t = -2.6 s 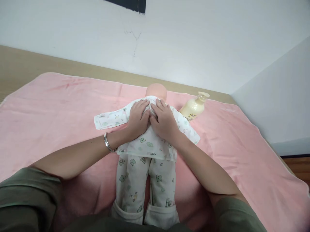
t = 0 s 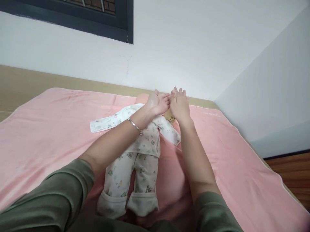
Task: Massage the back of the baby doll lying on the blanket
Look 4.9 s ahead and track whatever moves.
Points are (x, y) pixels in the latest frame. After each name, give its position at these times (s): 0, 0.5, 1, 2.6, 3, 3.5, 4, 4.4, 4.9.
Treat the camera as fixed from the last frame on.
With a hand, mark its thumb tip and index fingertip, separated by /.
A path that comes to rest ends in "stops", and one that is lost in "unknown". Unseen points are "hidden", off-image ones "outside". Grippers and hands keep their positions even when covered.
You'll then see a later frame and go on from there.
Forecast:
left hand: (158, 89)/(172, 91) (144, 98)/(155, 98) (140, 104)/(154, 96) (141, 108)/(167, 119) (139, 104)/(142, 98) (134, 111)/(141, 105) (132, 112)/(138, 106) (132, 112)/(136, 105) (138, 114)/(141, 108)
right hand: (171, 90)/(173, 88) (156, 94)/(165, 86) (133, 94)/(136, 71) (130, 122)/(131, 101) (138, 120)/(132, 111) (140, 119)/(143, 110) (140, 117)/(145, 108) (137, 117)/(136, 107) (143, 113)/(147, 106)

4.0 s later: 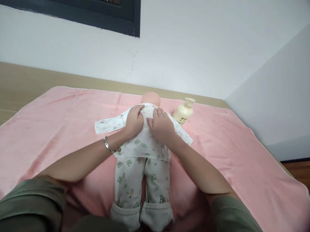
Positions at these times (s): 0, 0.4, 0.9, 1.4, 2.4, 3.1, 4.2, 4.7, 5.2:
left hand: (139, 113)/(145, 106) (139, 113)/(143, 105) (145, 115)/(148, 109) (147, 117)/(149, 111) (148, 117)/(145, 107) (146, 115)/(148, 111) (146, 115)/(148, 112) (147, 116)/(145, 111) (145, 113)/(145, 107)
right hand: (148, 119)/(152, 109) (144, 118)/(143, 108) (151, 114)/(154, 106) (151, 113)/(154, 110) (152, 115)/(153, 110) (151, 114)/(154, 109) (151, 114)/(153, 109) (151, 115)/(152, 109) (150, 117)/(151, 111)

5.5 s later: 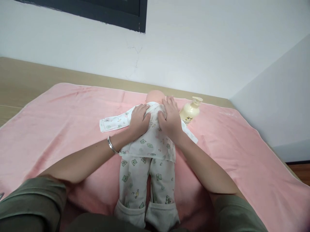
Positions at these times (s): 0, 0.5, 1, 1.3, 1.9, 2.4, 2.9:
left hand: (148, 112)/(150, 107) (148, 113)/(151, 108) (149, 114)/(152, 108) (148, 113)/(150, 107) (144, 108)/(146, 101) (179, 86)/(187, 92) (177, 91)/(183, 95)
right hand: (160, 112)/(158, 102) (156, 114)/(155, 105) (157, 113)/(154, 103) (155, 116)/(153, 107) (153, 119)/(152, 109) (191, 93)/(191, 83) (188, 92)/(184, 102)

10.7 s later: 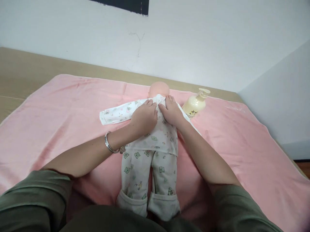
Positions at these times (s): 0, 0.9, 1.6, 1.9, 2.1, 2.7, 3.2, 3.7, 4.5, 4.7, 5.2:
left hand: (155, 109)/(156, 107) (154, 104)/(153, 107) (153, 103)/(153, 100) (155, 108)/(155, 103) (157, 110)/(157, 104) (156, 109)/(155, 107) (157, 110)/(157, 107) (154, 107)/(154, 107) (152, 105)/(154, 100) stops
right hand: (160, 104)/(164, 98) (159, 108)/(161, 105) (158, 104)/(161, 102) (157, 105)/(161, 101) (158, 105)/(161, 102) (159, 104)/(162, 104) (160, 103)/(163, 104) (160, 104)/(159, 105) (161, 105)/(163, 94) (158, 108)/(159, 98) (159, 107)/(157, 93)

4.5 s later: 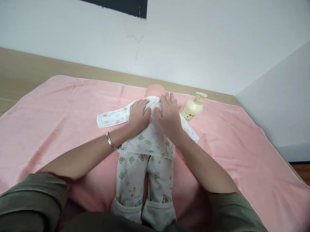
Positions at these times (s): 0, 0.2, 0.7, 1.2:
right hand: (158, 108)/(160, 96) (155, 110)/(157, 100) (156, 110)/(154, 95) (151, 120)/(148, 109)

